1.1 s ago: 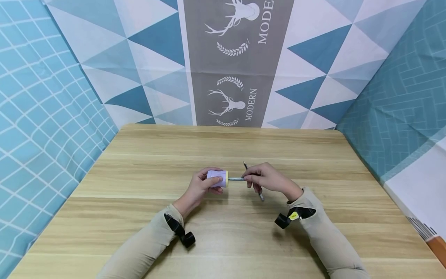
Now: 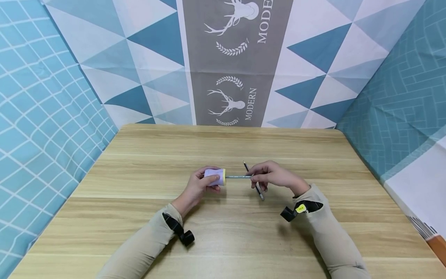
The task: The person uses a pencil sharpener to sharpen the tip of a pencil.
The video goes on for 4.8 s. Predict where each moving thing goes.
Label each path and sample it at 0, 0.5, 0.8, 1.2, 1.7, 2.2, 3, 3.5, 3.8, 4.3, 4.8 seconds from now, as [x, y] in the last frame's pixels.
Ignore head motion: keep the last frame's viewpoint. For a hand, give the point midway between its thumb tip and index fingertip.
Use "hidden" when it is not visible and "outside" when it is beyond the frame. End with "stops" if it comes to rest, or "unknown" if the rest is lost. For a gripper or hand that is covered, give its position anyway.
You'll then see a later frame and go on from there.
green pencil: [242, 177] [245, 175] [247, 175] [249, 171] [265, 158] [278, 150] [281, 161] [279, 164] [278, 165] [279, 165] [277, 162]
right hand: [245, 179] [251, 176] [252, 175] [255, 174] [264, 165] [276, 157] [279, 166] [277, 168] [277, 169] [278, 169] [279, 165]

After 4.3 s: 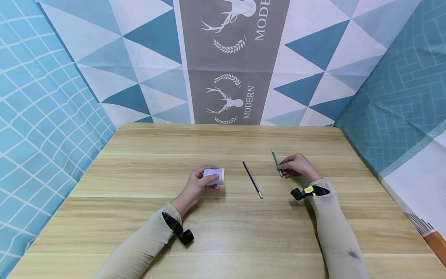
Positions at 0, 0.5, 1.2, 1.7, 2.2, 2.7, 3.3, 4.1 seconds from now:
dark blue pencil: [252, 179] [252, 179] [252, 179] [252, 179] [255, 174] [257, 164] [249, 172] [243, 176]
right hand: [276, 167] [277, 163] [254, 180] [251, 187] [254, 182] [259, 169] [256, 172] [245, 177]

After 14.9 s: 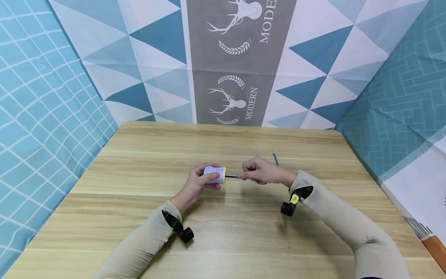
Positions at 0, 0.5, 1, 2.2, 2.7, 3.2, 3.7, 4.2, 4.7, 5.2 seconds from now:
right hand: [241, 179] [240, 178] [238, 172] [239, 183] [239, 179] [241, 165] [237, 178] [238, 182] [238, 180] [238, 176]

